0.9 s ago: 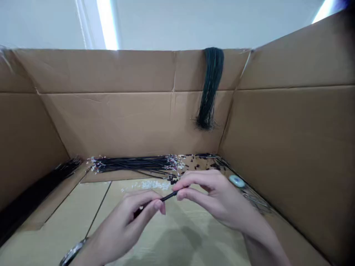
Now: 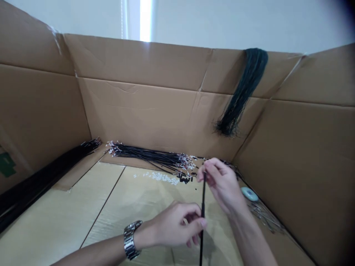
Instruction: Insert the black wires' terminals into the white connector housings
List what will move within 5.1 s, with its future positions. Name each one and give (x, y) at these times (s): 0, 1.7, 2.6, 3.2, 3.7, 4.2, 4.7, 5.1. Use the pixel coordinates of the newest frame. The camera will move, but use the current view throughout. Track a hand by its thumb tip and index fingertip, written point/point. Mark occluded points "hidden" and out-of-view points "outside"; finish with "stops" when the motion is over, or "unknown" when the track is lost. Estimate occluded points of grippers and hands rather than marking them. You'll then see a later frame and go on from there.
black cable with thin wire ends: (203, 207) hidden (185, 249) (185, 238) (191, 252) (197, 257) (198, 255) (202, 261)
left hand: (206, 221)/(201, 230) outside (171, 202)/(170, 204) (167, 204)/(167, 206) (166, 202)/(164, 204) (166, 207)/(164, 210) (167, 208)/(170, 206) (169, 207)/(171, 205)
right hand: (206, 161)/(208, 171) (174, 182)/(176, 179) (170, 197)/(172, 203) (173, 201)/(171, 202) (170, 207)/(171, 215) (170, 208)/(169, 215) (171, 207)/(170, 215) (172, 206)/(172, 211)

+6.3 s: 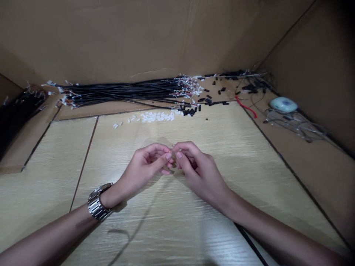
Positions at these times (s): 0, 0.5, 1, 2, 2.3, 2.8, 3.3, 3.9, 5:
black cable with thin wire ends: (237, 227) (236, 225) (242, 225) (184, 149) (181, 150) stops
small white connector housing: hidden hidden hidden (164, 155) (165, 156) (167, 159) (169, 160) stops
left hand: (173, 156)/(173, 155) (174, 160)/(173, 158) (171, 155)/(170, 156) (166, 152)/(165, 157) (165, 152)/(169, 153) (169, 160)/(169, 162) (170, 161)/(168, 165) stops
right hand: (176, 155)/(172, 152) (177, 153)/(173, 154) (174, 155)/(173, 160) (183, 163)/(176, 165) (181, 164)/(175, 167) (181, 166)/(176, 170) stops

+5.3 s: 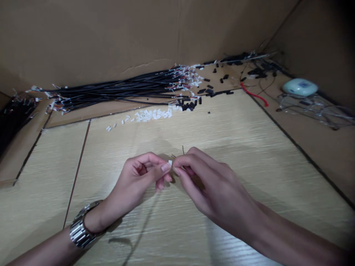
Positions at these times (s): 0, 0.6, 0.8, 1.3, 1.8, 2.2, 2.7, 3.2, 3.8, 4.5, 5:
black cable with thin wire ends: (183, 154) (258, 236) (260, 243) (254, 236) (252, 238) (251, 239) (242, 233) (240, 232) (241, 237) (250, 247) (256, 254)
left hand: (171, 165)/(171, 173) (173, 169)/(171, 172) (174, 170)/(175, 171) (174, 171)/(173, 169) (172, 167)/(169, 164) (171, 166)/(170, 166) (173, 168)/(170, 166) (169, 168)/(167, 167) (172, 171)/(170, 169) (171, 167)/(172, 163) (170, 170)/(169, 176)
right hand: (180, 170)/(174, 175) (174, 160)/(169, 144) (172, 162)/(168, 148) (171, 160)/(178, 169) (169, 162)/(176, 168) (169, 164)/(177, 171) (172, 157)/(176, 168) (169, 164)/(175, 172) (172, 161)/(177, 170) (172, 162)/(175, 170) (176, 168)/(179, 174)

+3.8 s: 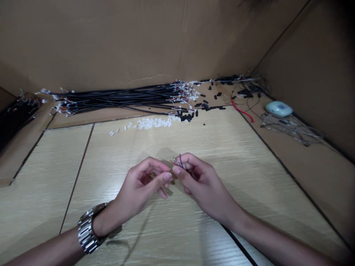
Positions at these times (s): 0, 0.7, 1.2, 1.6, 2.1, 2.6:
black cable with thin wire ends: (229, 231) (236, 241) (239, 243) (235, 234) (237, 235) (239, 242)
left hand: (171, 175)/(169, 174) (170, 172)/(171, 168) (170, 174)/(168, 180) (167, 175)/(168, 181) stops
right hand: (172, 166)/(176, 175) (172, 167)/(174, 174) (175, 172)/(178, 178) (174, 176)/(178, 183) stops

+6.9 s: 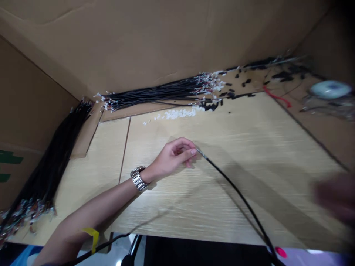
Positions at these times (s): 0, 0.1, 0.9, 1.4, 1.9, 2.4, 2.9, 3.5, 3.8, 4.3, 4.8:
black cable with thin wire ends: (240, 194) (241, 195) (231, 176) (231, 179) (233, 181) (236, 186) (234, 186) (241, 181) (243, 180) (248, 183) (253, 186)
left hand: (198, 152)/(195, 151) (198, 151)/(195, 150) (191, 142)/(190, 138) (193, 143)/(192, 144) (192, 142)/(192, 144) (192, 142)/(190, 144) (190, 139)/(189, 143) (192, 143)/(191, 138) (193, 144)/(192, 137) (194, 144)/(193, 141) (194, 147)/(190, 139)

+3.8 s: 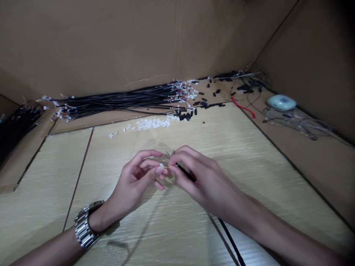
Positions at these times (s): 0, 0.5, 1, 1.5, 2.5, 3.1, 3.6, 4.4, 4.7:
black cable with thin wire ends: (221, 222) (227, 225) (232, 228) (233, 232) (212, 216) (211, 212) (205, 219) (222, 233) (219, 232)
left hand: (163, 167)/(163, 156) (164, 167)/(164, 162) (165, 170)/(161, 159) (165, 170)/(160, 158) (165, 169)/(165, 159) (165, 174)/(168, 171) (166, 168)/(166, 166) (161, 167)/(163, 168) (162, 171)/(162, 170)
right hand: (172, 168)/(169, 173) (172, 171)/(169, 175) (173, 172)/(169, 177) (172, 171)/(167, 176) (164, 164)/(169, 170) (162, 167)/(169, 174) (163, 161)/(169, 167) (165, 169)/(164, 171) (166, 168)/(164, 173)

